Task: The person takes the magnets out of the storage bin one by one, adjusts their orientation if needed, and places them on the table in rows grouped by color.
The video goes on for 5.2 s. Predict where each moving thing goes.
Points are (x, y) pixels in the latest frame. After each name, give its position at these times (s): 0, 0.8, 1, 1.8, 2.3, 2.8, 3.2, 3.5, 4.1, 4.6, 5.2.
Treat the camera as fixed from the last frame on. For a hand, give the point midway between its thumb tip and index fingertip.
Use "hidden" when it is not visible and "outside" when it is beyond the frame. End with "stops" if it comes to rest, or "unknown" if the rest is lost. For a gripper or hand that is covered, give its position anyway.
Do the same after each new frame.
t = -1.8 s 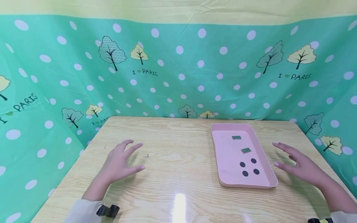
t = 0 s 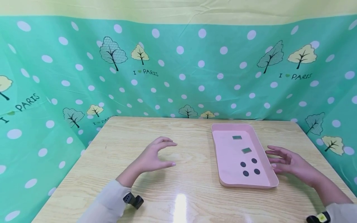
left hand: (174, 155) (184, 156) (187, 155) (195, 152) (203, 150) (215, 148) (223, 149) (228, 148) (235, 146) (240, 146) (243, 151)

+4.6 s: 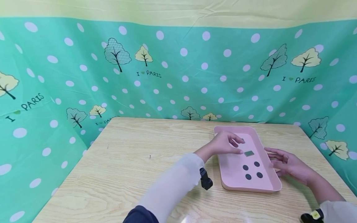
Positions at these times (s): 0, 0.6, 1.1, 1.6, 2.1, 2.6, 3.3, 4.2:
round black magnet: (245, 168) (245, 168) (245, 168) (245, 168) (245, 168) (245, 168) (245, 167) (242, 159)
left hand: (243, 149) (246, 153) (248, 161) (247, 164) (245, 167) (245, 171) (245, 168) (243, 161)

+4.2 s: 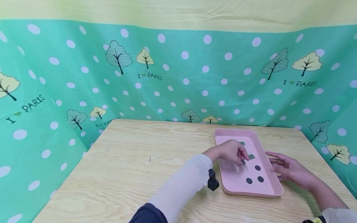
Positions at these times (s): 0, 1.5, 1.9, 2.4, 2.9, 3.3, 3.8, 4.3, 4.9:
round black magnet: (243, 162) (224, 153) (218, 150) (212, 149) (207, 150) (207, 150) (208, 151) (208, 151) hidden
left hand: (244, 165) (226, 154) (218, 153) (211, 152) (207, 152) (207, 153) (208, 153) (207, 153) (209, 150)

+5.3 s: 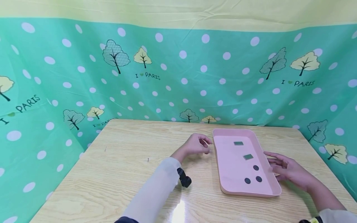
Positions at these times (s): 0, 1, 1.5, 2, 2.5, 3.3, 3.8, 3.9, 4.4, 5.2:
left hand: (209, 149) (225, 150) (233, 155) (241, 160) (248, 170) (253, 177) (252, 182) (251, 182) (248, 184) (248, 185)

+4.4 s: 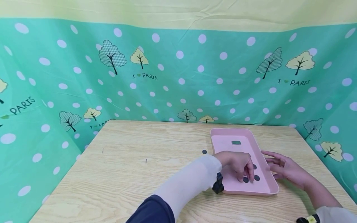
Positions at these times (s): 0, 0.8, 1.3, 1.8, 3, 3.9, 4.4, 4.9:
round black magnet: (245, 180) (246, 181) (247, 177) (247, 173) (234, 160) (218, 153) (207, 151) (196, 148)
left hand: (246, 183) (246, 184) (247, 180) (246, 175) (235, 163) (219, 156) (207, 153) (197, 150)

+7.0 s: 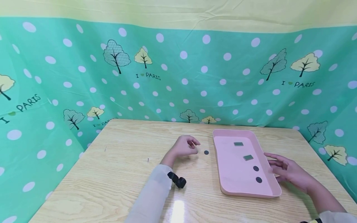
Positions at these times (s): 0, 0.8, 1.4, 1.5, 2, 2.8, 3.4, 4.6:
left hand: (196, 149) (206, 150) (216, 152) (218, 153) (227, 156) (239, 159) (247, 162) (258, 165)

